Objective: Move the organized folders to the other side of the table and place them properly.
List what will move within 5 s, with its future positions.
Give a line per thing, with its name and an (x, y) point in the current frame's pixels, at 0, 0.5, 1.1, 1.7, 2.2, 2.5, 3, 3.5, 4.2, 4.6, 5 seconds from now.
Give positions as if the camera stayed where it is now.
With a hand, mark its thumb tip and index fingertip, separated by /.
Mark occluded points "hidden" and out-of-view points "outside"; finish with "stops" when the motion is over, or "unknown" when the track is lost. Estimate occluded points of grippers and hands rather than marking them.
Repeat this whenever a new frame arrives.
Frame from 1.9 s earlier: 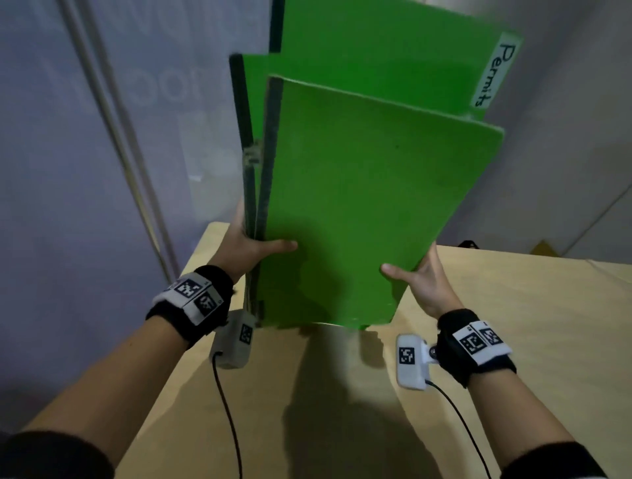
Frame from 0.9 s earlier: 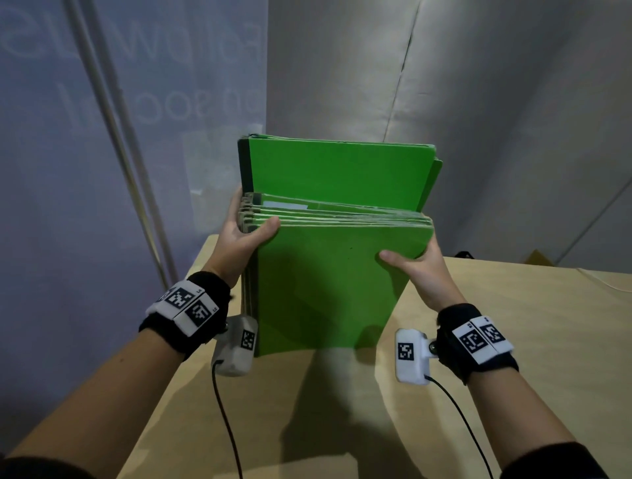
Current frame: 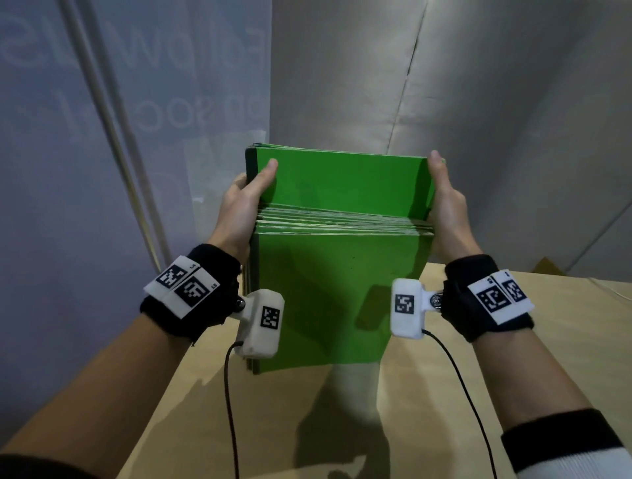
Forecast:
stack of green folders: (338, 259) (339, 260) (333, 259) (363, 258) (365, 260) (365, 260) (365, 259) (369, 257) stops
left hand: (280, 153)/(276, 169) (265, 143)/(285, 159) (291, 278)/(268, 241) (317, 272)/(300, 243) (315, 298)/(301, 252) (317, 293)/(295, 251) (320, 278)/(299, 248) (337, 239)/(312, 220) (304, 201)/(297, 193) (304, 188)/(303, 194) (324, 273)/(315, 241)
right hand: (433, 142)/(412, 170) (433, 165)/(410, 184) (368, 283)/(380, 266) (401, 283)/(420, 261) (396, 288)/(426, 254) (395, 284)/(410, 264) (396, 287)/(420, 258) (467, 225)/(452, 231) (452, 222)/(441, 218) (451, 221)/(440, 219) (400, 298)/(412, 278)

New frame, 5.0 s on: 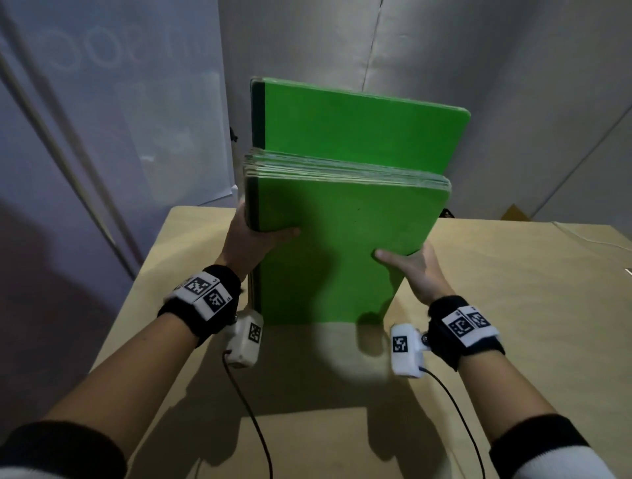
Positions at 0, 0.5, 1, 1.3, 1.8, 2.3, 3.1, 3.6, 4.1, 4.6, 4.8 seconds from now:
stack of green folders: (344, 209) (342, 204) (345, 203) (343, 202) (348, 214) (440, 262) (526, 286) (545, 277) (540, 275) stops
left hand: (294, 234)/(283, 200) (297, 260)/(279, 221) (299, 268)/(272, 230) (297, 276)/(276, 243) (306, 269)/(284, 242) (432, 269)/(379, 276) (502, 285)/(491, 301) (528, 273)/(500, 291) (525, 272)/(495, 286) (520, 276)/(488, 290) (521, 280)/(486, 294)
right hand: (376, 255)/(388, 234) (365, 275)/(381, 250) (363, 280)/(383, 253) (361, 289)/(380, 260) (371, 289)/(386, 261) (471, 298)/(475, 280) (561, 302)/(566, 307) (587, 289)/(591, 299) (581, 288)/(592, 293) (576, 288)/(590, 293) (579, 292)/(594, 297)

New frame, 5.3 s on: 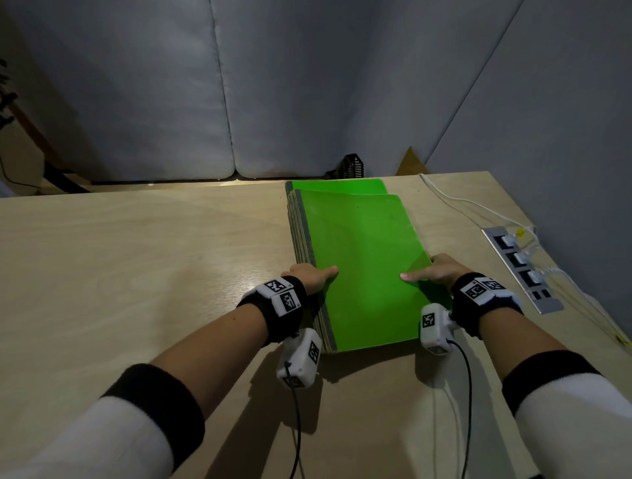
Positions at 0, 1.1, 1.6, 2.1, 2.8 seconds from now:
left hand: (337, 269)/(309, 284) (351, 356)/(295, 289) (345, 354)/(296, 298) (321, 346)/(321, 349) (317, 346)/(318, 354)
right hand: (397, 279)/(426, 270) (441, 352)/(430, 314) (441, 343)/(442, 316) (456, 339)/(453, 313) (446, 323)/(447, 325)

